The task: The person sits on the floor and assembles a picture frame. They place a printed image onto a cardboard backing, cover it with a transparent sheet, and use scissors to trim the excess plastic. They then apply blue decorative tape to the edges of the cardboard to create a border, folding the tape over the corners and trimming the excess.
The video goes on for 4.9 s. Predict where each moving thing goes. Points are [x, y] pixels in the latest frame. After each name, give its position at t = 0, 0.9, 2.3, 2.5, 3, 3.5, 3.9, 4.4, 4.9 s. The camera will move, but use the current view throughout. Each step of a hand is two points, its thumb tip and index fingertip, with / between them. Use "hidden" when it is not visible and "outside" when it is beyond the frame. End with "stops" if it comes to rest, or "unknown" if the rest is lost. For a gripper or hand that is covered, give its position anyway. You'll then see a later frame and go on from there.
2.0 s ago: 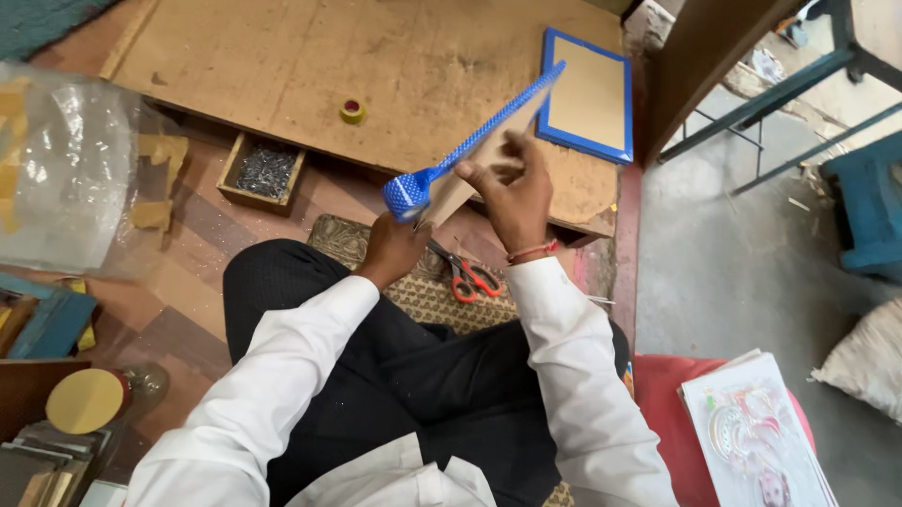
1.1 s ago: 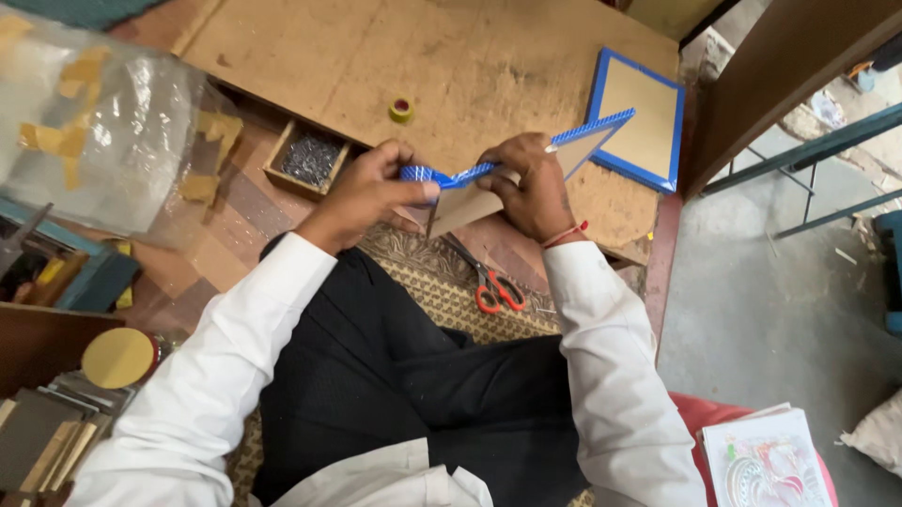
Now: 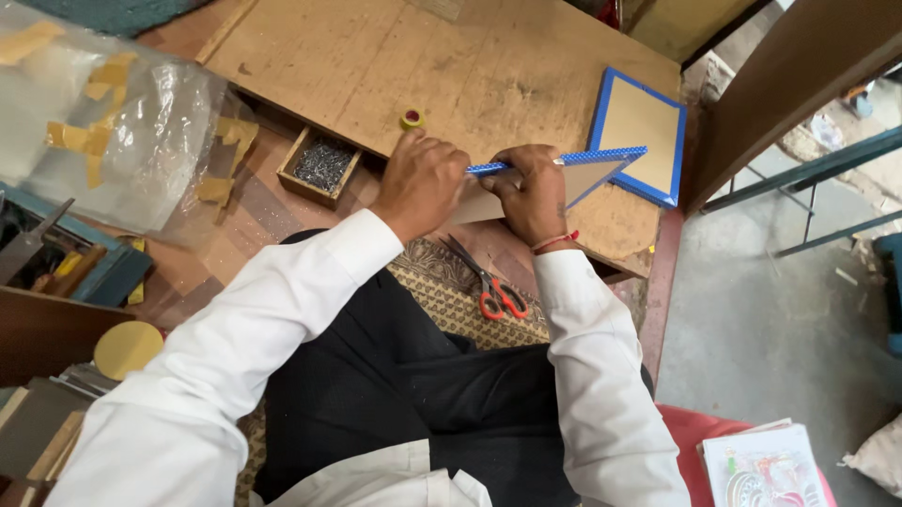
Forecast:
picture board with deity print and blue taped edges: [575, 180] [542, 177] [502, 181] stops
roll of blue patterned tape: hidden [457, 250] [528, 264] [532, 264] [529, 275] [531, 269] [463, 250] [414, 222] [419, 223]
left hand: [469, 176]/[462, 172] [419, 210]/[434, 204] [527, 286]/[518, 268] [533, 273]/[525, 256] [527, 277]/[520, 273] [534, 293]/[523, 290] [469, 270]/[455, 261] [429, 242]/[416, 208] [431, 246]/[423, 207]
right hand: [488, 185]/[498, 163] [520, 210]/[522, 196] [537, 233]/[529, 235] [537, 234]/[531, 238] [537, 234]/[533, 237] [536, 236]/[536, 244] [539, 235]/[534, 239] [547, 243]/[545, 234] [532, 281]/[526, 261]

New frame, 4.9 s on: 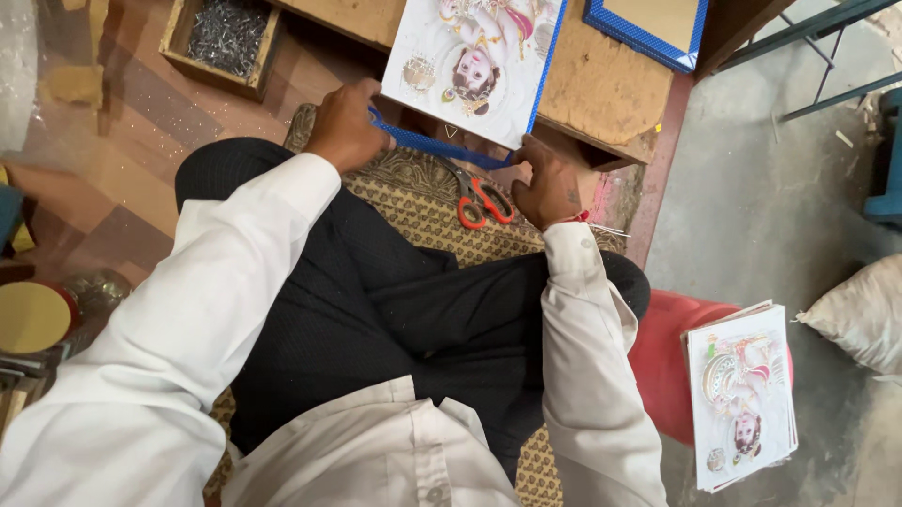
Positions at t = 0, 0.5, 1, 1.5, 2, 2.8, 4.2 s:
roll of blue patterned tape: [375, 117] [385, 164] [402, 211] [369, 99] [367, 90] [367, 106] hidden
left hand: [395, 147]/[378, 93] [385, 181]/[388, 146] [398, 213]/[405, 200] [389, 114]/[375, 93] [391, 104]/[378, 87] [390, 93]/[383, 79] [406, 105]/[399, 100]
right hand: [519, 182]/[512, 157] [541, 149]/[543, 138] [526, 135]/[524, 132] [525, 152]/[533, 137] [517, 153]/[521, 150] [520, 148]/[521, 149] [533, 135]/[542, 123]

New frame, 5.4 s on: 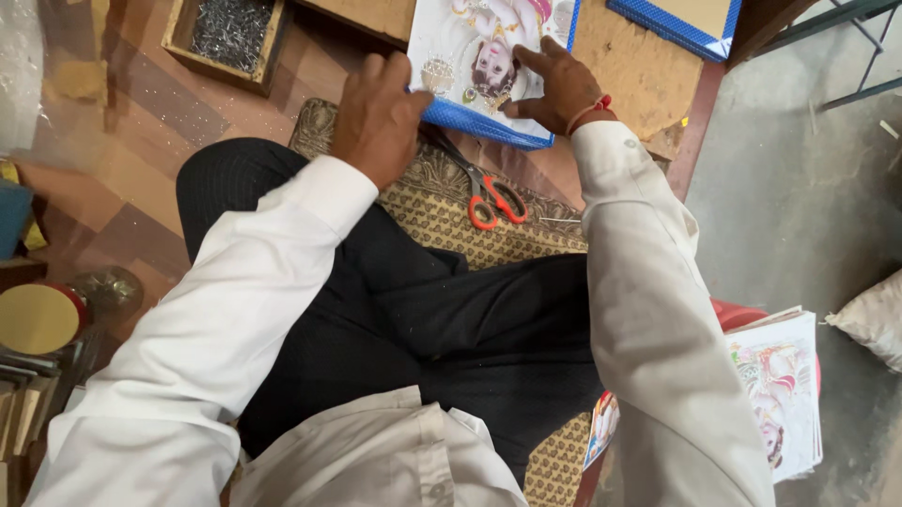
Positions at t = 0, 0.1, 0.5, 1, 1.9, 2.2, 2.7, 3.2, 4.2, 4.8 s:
roll of blue patterned tape: hidden hidden [513, 240] [423, 154] [384, 102] hidden hidden hidden [414, 211] [387, 114]
left hand: [412, 114]/[428, 97] [415, 119]/[432, 105] [519, 289]/[532, 269] [429, 165]/[426, 150] [403, 114]/[393, 99] [401, 107]/[394, 102] [398, 101]/[395, 101] [400, 104]/[396, 101] [425, 212]/[426, 200] [407, 117]/[395, 116]
right hand: [507, 115]/[515, 44] [503, 115]/[515, 46] [504, 116]/[524, 42] [504, 117]/[524, 42] [540, 149]/[549, 135] [545, 145]/[547, 142] [544, 140]/[546, 141] [539, 136]/[543, 124] [509, 134]/[526, 78] [547, 121]/[539, 102]

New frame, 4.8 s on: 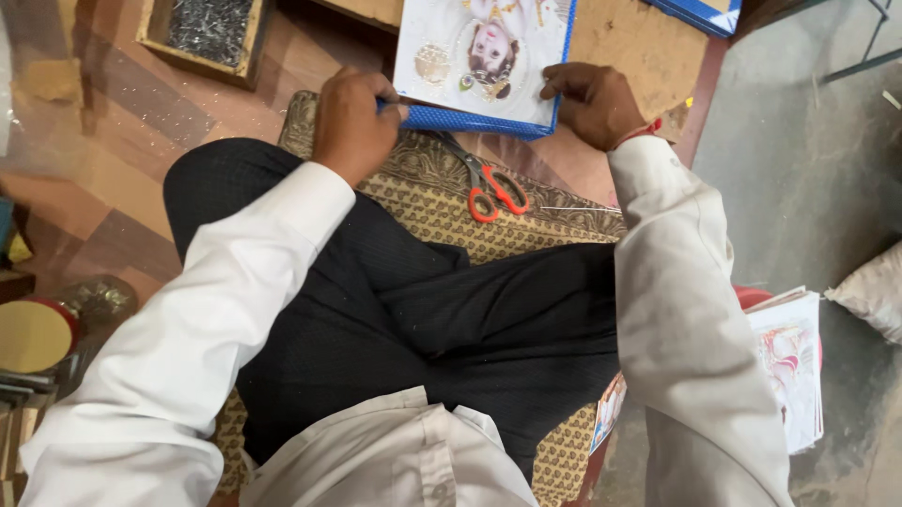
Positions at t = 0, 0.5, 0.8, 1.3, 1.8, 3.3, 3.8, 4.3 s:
picture board with deity print and blue taped edges: [486, 45] [487, 49] [488, 49] [490, 41] [490, 44] [538, 32] [508, 105] [531, 101]
roll of blue patterned tape: [383, 108] hidden hidden hidden hidden [487, 207] [673, 172] [644, 134]
left hand: [405, 110]/[393, 110] [403, 98]/[388, 101] [401, 94]/[390, 100] [403, 91]/[390, 97] [400, 92]/[390, 95] [465, 148]/[444, 108] [443, 95]/[414, 52] [531, 83]/[529, 14]
right hand: [550, 109]/[541, 88] [548, 130]/[547, 114] [549, 126]/[548, 116] [547, 128]/[546, 113] [542, 130]/[548, 102] [512, 162]/[520, 138] [618, 139]/[616, 96] [605, 116]/[603, 77]

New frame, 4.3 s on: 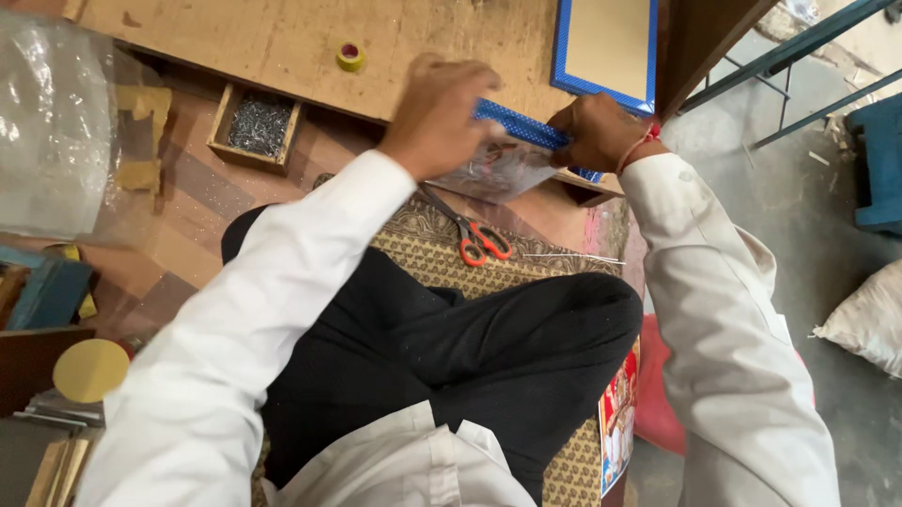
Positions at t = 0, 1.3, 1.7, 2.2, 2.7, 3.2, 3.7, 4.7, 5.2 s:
picture board with deity print and blue taped edges: [500, 155] [490, 149] [485, 149] [512, 143] [481, 145] [478, 136] [474, 124] [503, 172] [505, 177]
left hand: [496, 138]/[489, 95] [448, 97]/[427, 94] [446, 81]/[433, 89] [449, 77]/[438, 87] [448, 74]/[439, 89] [253, 122]/[255, 116] [267, 124]/[267, 124] [505, 150]/[516, 121] [494, 143]/[514, 114]
right hand: [558, 164]/[553, 138] [560, 135]/[567, 140] [559, 131]/[567, 139] [466, 135]/[457, 106] [560, 147]/[552, 134] [542, 145]/[546, 120] [560, 114]/[554, 93] [519, 158]/[522, 150] [545, 156]/[546, 162]

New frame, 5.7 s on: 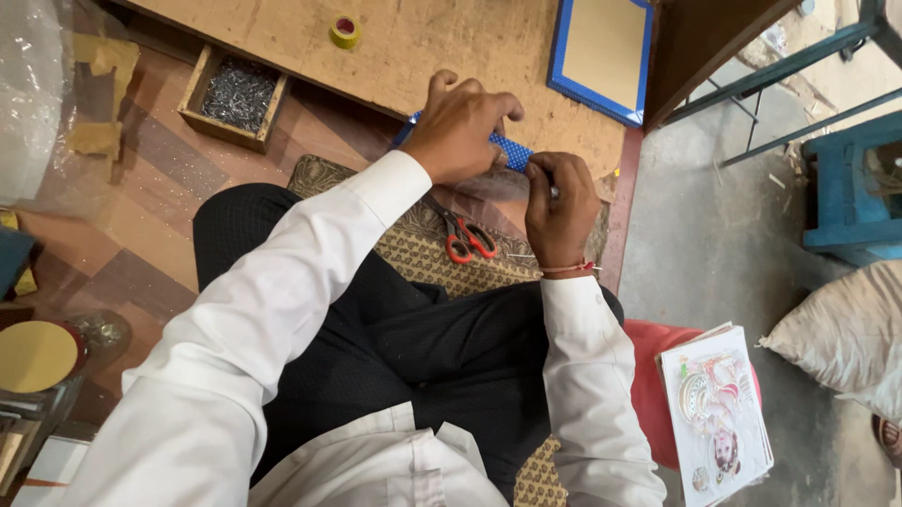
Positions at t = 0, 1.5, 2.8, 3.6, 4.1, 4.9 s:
picture board with deity print and blue taped edges: [500, 186] [475, 178] [466, 172] [485, 164] [501, 158] [496, 150]
left hand: [501, 153]/[515, 121] [486, 98]/[492, 58] [491, 95]/[489, 54] [488, 104]/[494, 61] [494, 83]/[496, 46] [498, 53]/[498, 20]
right hand: [535, 164]/[537, 162] [519, 135]/[516, 132] [500, 144]/[504, 139] [547, 143]/[550, 145] [641, 186]/[629, 185] [490, 117]/[500, 109]

